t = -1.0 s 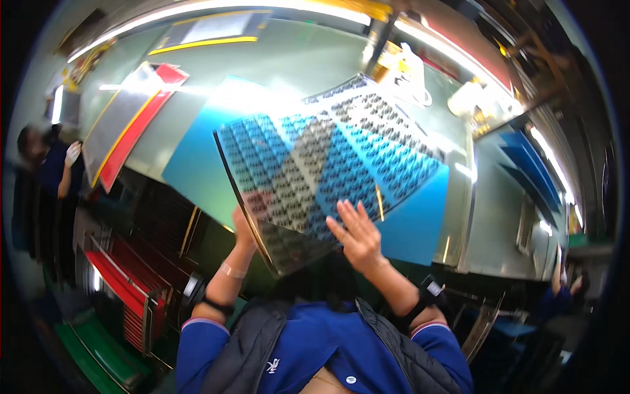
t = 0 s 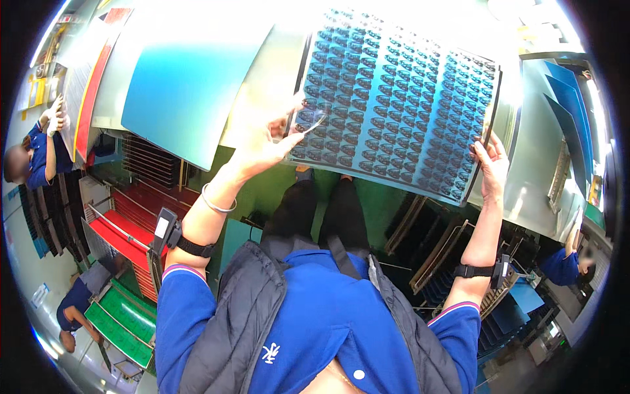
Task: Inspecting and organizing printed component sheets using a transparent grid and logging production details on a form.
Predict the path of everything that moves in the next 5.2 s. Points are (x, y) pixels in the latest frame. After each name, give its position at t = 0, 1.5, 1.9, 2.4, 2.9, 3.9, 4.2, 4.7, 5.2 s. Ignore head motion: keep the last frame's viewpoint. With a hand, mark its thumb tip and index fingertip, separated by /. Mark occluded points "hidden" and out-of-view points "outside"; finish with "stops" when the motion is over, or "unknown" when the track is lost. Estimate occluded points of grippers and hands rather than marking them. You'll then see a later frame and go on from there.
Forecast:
transparent film with black printed grid pattern: (396, 110) (386, 107) (389, 107) (392, 109) (388, 107) (393, 124) (381, 132) (400, 125) (400, 125)
left hand: (300, 138)/(304, 104) (279, 163)/(304, 130) (276, 161)/(302, 129) (320, 149)/(324, 109) (338, 35)/(331, 9) (355, 38)/(351, 10) (286, 49)/(280, 40) (274, 161)/(292, 114) (220, 187)/(220, 188)
right hand: (477, 145)/(484, 129) (476, 93)/(483, 77) (477, 91)/(483, 78) (472, 86)/(486, 80) (449, 132)/(482, 103) (479, 90)/(491, 75) (481, 117)/(494, 99) (428, 208)/(462, 169) (436, 219)/(469, 183)

